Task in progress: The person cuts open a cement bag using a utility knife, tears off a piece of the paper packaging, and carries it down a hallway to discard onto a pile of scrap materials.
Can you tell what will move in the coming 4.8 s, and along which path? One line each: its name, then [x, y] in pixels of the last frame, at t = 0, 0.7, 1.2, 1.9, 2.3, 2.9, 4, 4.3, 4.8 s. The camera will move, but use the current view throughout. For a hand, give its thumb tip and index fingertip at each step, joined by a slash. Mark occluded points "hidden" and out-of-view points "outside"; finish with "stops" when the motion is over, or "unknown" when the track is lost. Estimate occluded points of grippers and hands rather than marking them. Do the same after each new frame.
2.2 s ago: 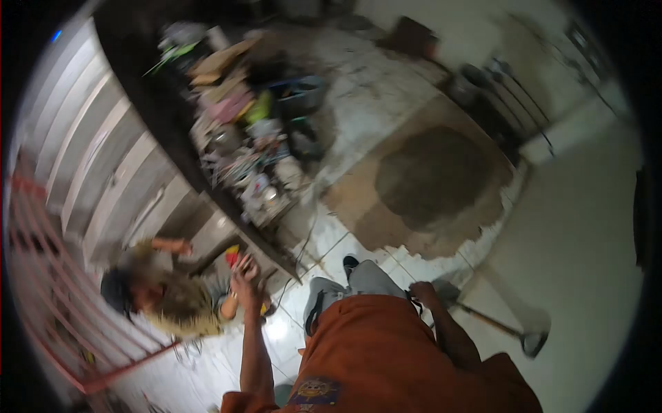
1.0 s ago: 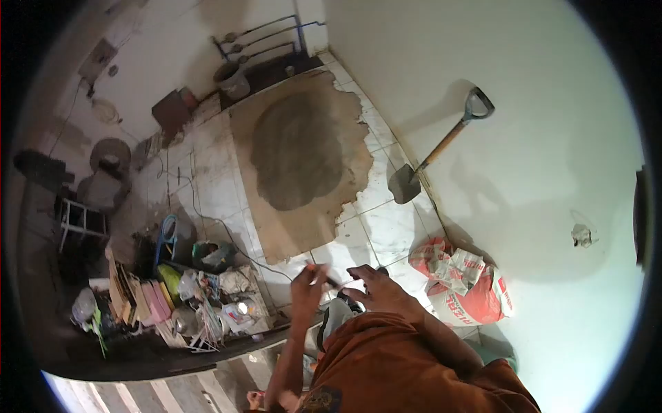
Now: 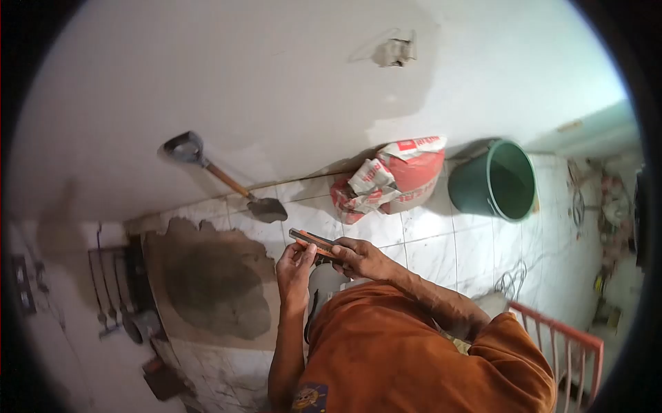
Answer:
orange and black utility knife: [316, 244] [359, 248] [376, 247] [362, 239] [367, 238] [360, 214] [411, 227] [440, 221] [415, 330]
left hand: [311, 246]/[311, 244] [353, 248]/[354, 242] [375, 265]/[377, 254] [368, 259]/[365, 258] [370, 255]/[369, 251] [365, 237]/[363, 237] [405, 242]/[401, 245] [398, 209]/[388, 198] [389, 193]/[398, 174]
right hand: [335, 249]/[331, 257] [372, 267]/[361, 266] [377, 276]/[366, 265] [370, 269]/[358, 261] [367, 277]/[359, 255] [366, 248]/[355, 243] [412, 247]/[401, 245] [440, 233]/[434, 239] [413, 332]/[405, 335]

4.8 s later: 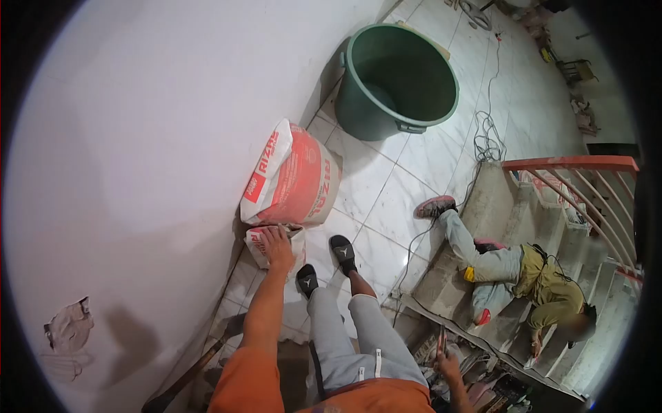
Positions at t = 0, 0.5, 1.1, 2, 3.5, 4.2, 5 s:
orange and black utility knife: [442, 344] [420, 365] [424, 369] [439, 363] [414, 249] [408, 242] [399, 272]
crumpled, partly empty cement bag: [275, 247] [278, 255] [279, 269] [413, 289] [395, 187] stops
left hand: [294, 250]/[279, 223] [280, 272]/[275, 270] [264, 288]/[259, 286] [380, 284]/[375, 294] [378, 214]/[368, 211] [355, 183]/[364, 185] [339, 222]/[333, 221]
right hand: [441, 350]/[437, 355] [419, 371]/[415, 373] [423, 374]/[419, 377] [439, 368]/[434, 370] [413, 256]/[407, 260] [409, 248]/[405, 250] [401, 278]/[396, 282]

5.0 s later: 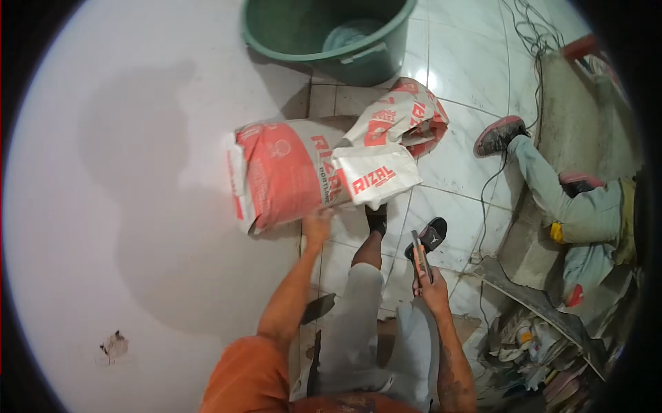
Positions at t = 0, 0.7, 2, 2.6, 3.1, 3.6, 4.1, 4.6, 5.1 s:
orange and black utility knife: [422, 260] [278, 190] [286, 118] [339, 105] [325, 106] [310, 130] [256, 251] [254, 231] [255, 216]
full red and white cement bag: [287, 173] [271, 174] [287, 191] [321, 180] [324, 182] [310, 196] [278, 246] [262, 265] [251, 266]
left hand: [332, 209]/[328, 208] [238, 222]/[264, 229] [305, 242]/[323, 237] [343, 237]/[360, 236] [328, 230]/[359, 245] [319, 247]/[333, 253] [320, 296]/[326, 294] [277, 301]/[282, 301] [253, 294]/[260, 296]
right hand: [423, 270]/[420, 274] [270, 210]/[283, 220] [289, 136]/[297, 138] [326, 122]/[358, 114] [319, 126]/[337, 129] [314, 154]/[321, 156] [252, 260]/[262, 251] [249, 243]/[254, 239] [246, 223]/[263, 233]

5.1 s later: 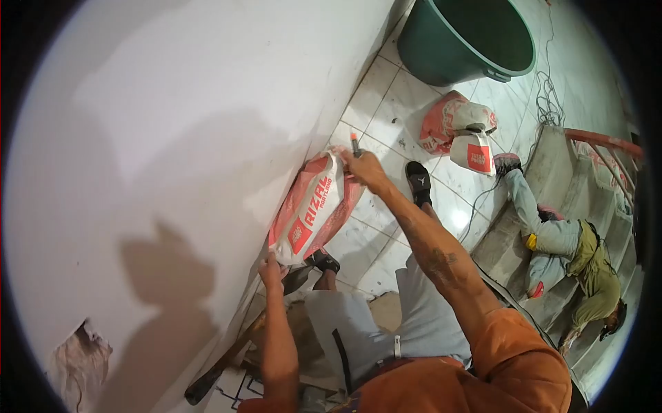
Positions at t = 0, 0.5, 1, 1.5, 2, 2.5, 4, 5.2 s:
orange and black utility knife: [355, 145] [385, 193] [337, 156] [362, 148] [371, 150] [366, 159] [375, 142] [383, 166]
full red and white cement bag: [313, 206] [342, 192] [346, 190] [345, 188] [352, 186] [355, 182] [346, 186] [349, 182]
left hand: [274, 251]/[276, 255] [339, 173]/[339, 155] [327, 151]/[323, 145] [328, 152]/[325, 153] [346, 166]/[342, 156] [347, 165]/[341, 157] [340, 168]/[340, 161] [343, 159]/[344, 148]
right hand: [341, 149]/[349, 168] [382, 205]/[382, 212] [338, 167]/[338, 157] [356, 158]/[358, 154] [366, 159]/[367, 165] [360, 171]/[367, 168] [358, 149]/[362, 153] [362, 173]/[369, 171]

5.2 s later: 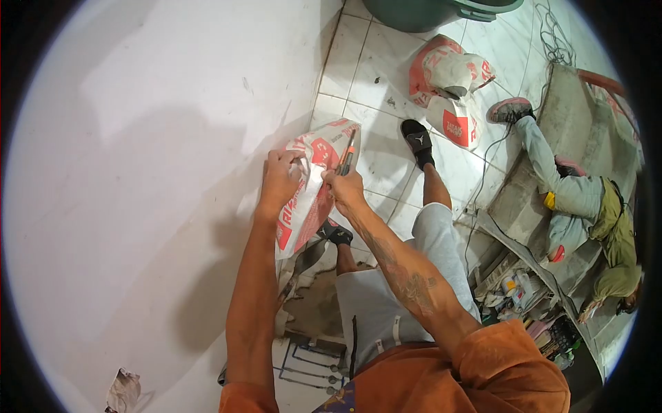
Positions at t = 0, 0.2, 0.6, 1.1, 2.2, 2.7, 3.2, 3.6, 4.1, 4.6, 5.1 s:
orange and black utility knife: [346, 158] [342, 159] [351, 162] [356, 169] [338, 177] [327, 179] [324, 177] [317, 177] [347, 189] [337, 187] [326, 184]
full red and white cement bag: [310, 186] [310, 187] [320, 177] [325, 181] [326, 180] [324, 179] [325, 175] [325, 173] [328, 178] [330, 174] [331, 172]
left hand: [298, 165]/[299, 152] [296, 163]/[293, 155] [323, 168]/[318, 161] [315, 170]/[311, 162] [308, 169]/[306, 165] [306, 166]/[305, 163] [307, 167]/[307, 164] [304, 168]/[304, 167] [308, 169]/[301, 163] [310, 172]/[306, 166] [306, 172]/[306, 168]
right hand: [323, 172]/[333, 167] [322, 171]/[332, 167] [352, 166]/[345, 171] [355, 178]/[351, 180] [344, 189]/[344, 185] [338, 195]/[343, 194] [332, 191]/[339, 191] [324, 191]/[330, 188] [355, 204]/[361, 203] [346, 202]/[350, 198] [334, 196]/[340, 191]

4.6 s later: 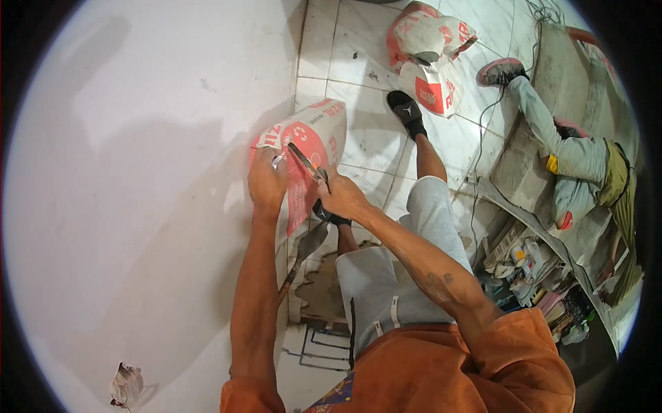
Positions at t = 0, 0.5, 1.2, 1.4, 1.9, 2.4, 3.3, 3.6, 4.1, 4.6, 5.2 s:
orange and black utility knife: [312, 170] [300, 168] [304, 180] [301, 178] [324, 204] [309, 190] [302, 185] [298, 186] [307, 237] [320, 231] [292, 228]
full red and white cement bag: [303, 158] [303, 156] [299, 161] [298, 161] [298, 162] [299, 165] [298, 164] [296, 166] [295, 167] [284, 184] [292, 192]
left hand: [282, 159]/[278, 153] [278, 160]/[278, 156] [274, 159]/[272, 156] [272, 161]/[271, 158] [271, 162]/[266, 158] [271, 171]/[267, 178] [271, 172]/[270, 178] [270, 173]/[268, 178] [267, 170]/[263, 175] [279, 214]/[259, 208] [273, 217]/[267, 209]
right hand: [322, 184]/[328, 180] [309, 180]/[316, 174] [314, 195]/[321, 187] [310, 191]/[317, 182] [337, 220]/[344, 213] [317, 203]/[326, 196] [312, 199]/[319, 190] [303, 199]/[312, 192] [315, 245]/[318, 237] [328, 245]/[333, 237] [296, 243]/[304, 233]

